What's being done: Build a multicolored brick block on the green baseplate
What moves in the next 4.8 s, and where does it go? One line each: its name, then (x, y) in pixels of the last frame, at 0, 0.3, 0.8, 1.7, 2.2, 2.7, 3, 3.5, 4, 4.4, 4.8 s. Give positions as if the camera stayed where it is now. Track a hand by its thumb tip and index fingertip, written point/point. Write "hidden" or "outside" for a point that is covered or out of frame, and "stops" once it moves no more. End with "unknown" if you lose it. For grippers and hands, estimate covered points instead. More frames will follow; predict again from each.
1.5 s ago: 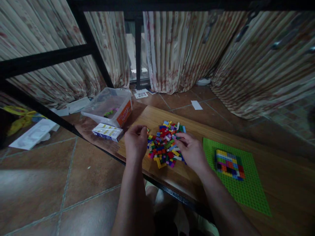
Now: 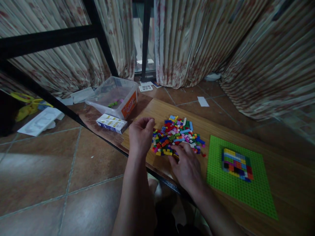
small dark blue and purple brick stack: hidden hidden (174, 151) (191, 135) (194, 138) (196, 138) (200, 138) (200, 139) (200, 141) (203, 141) (198, 143)
left hand: (155, 120)/(156, 122) (156, 120)/(156, 123) (158, 122)/(158, 125) (196, 138)/(192, 141) (192, 136)/(189, 139) (201, 133)/(194, 147) (206, 133)/(198, 147) (205, 133)/(197, 150) (205, 134)/(200, 150) (205, 133)/(198, 149) (200, 138)/(199, 146)
right hand: (172, 155)/(171, 147) (169, 156)/(172, 149) (173, 152)/(171, 149) (193, 141)/(192, 137) (199, 140)/(197, 134) (196, 143)/(195, 136) (197, 142)/(195, 136) (201, 142)/(195, 138) (203, 142)/(197, 138) (208, 140)/(199, 136) (205, 141)/(199, 135)

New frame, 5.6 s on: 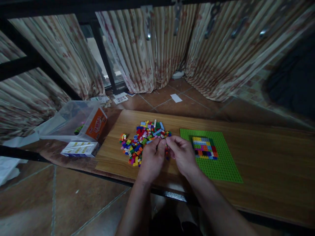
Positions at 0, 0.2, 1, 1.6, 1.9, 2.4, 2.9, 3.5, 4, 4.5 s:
small dark blue and purple brick stack: (166, 142) (162, 142) (151, 144) (154, 144) (155, 144) (158, 142) (161, 143) (165, 144) hidden hidden
left hand: (167, 140)/(167, 150) (168, 141)/(168, 151) (149, 139)/(153, 137) (152, 137)/(157, 135) (156, 138)/(160, 135) (157, 138)/(160, 137) (163, 141)/(165, 144) (163, 141)/(167, 148) (146, 138)/(149, 138) (149, 136)/(148, 136)
right hand: (166, 138)/(168, 146) (168, 138)/(170, 146) (161, 146)/(158, 145) (158, 147)/(155, 141) (159, 146)/(156, 145) (161, 144)/(158, 143) (164, 143)/(162, 143) (163, 144)/(165, 147) (157, 143)/(156, 143) (155, 146)/(153, 142)

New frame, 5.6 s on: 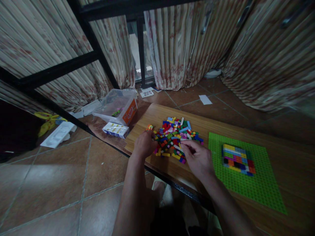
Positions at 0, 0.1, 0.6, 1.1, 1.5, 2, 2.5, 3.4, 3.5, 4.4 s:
small yellow and green brick stack: hidden (154, 134) (182, 134) (186, 137) (189, 137) (190, 139) (191, 140) (189, 137) stops
left hand: (155, 142)/(156, 138) (155, 140)/(154, 137) (187, 143)/(180, 134) (189, 138)/(187, 134) (192, 139)/(189, 136) (196, 141)/(193, 140) (192, 137)/(188, 142) (185, 135)/(183, 137) (186, 133)/(184, 140) (189, 135)/(190, 144)
right hand: (183, 144)/(180, 144) (183, 144)/(180, 143) (184, 139)/(183, 136) (187, 142)/(189, 133) (191, 138)/(189, 136) (195, 137)/(191, 141) (196, 138)/(191, 142) (190, 138)/(188, 134) (190, 139)/(188, 134) (189, 140)/(186, 133)

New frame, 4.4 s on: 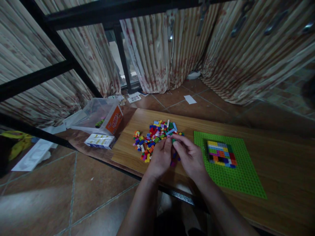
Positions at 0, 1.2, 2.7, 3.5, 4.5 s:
small yellow and green brick stack: (173, 140) (182, 141) hidden (186, 153) (174, 144)
right hand: (174, 143)/(171, 136) (189, 138)/(177, 138) (185, 138)/(180, 142) (185, 138)/(185, 144) (176, 145)/(174, 145)

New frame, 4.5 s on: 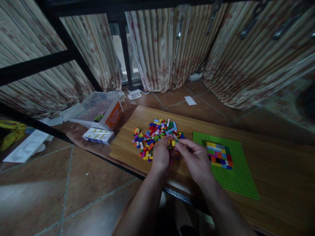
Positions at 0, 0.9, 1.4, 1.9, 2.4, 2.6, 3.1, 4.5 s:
small yellow and green brick stack: (173, 143) (171, 143) (170, 143) (176, 150) hidden hidden hidden hidden
left hand: (170, 138)/(174, 143) (186, 142)/(189, 153) (172, 141)/(176, 141) (173, 141)/(180, 144) (201, 162)/(207, 165) (194, 156)/(199, 160) (192, 151)/(194, 159) (144, 131)/(145, 130)
right hand: (176, 144)/(174, 143) (187, 140)/(183, 148) (186, 141)/(184, 143) (180, 141)/(177, 141) unknown

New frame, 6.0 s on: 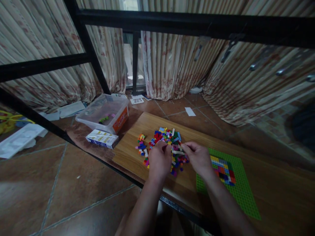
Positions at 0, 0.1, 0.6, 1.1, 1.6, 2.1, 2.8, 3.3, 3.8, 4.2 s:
small magenta and purple brick stack: hidden hidden hidden (141, 148) (148, 144) (158, 139) (168, 142) hidden hidden hidden
left hand: (170, 146)/(172, 150) (166, 147)/(168, 151) (161, 149)/(165, 147) (113, 137)/(114, 134) (113, 137)/(115, 134) (152, 136)/(157, 145) (164, 138)/(165, 146) (166, 151)/(168, 149) (138, 136)/(140, 133) (123, 134)/(124, 132)
right hand: (181, 144)/(180, 148) (177, 144)/(177, 147) (178, 141)/(176, 142) (145, 144)/(143, 145) (141, 144)/(145, 147) (156, 142)/(156, 140) (167, 140)/(168, 145) (170, 146)/(168, 145) (163, 137)/(159, 136) (148, 137)/(138, 139)

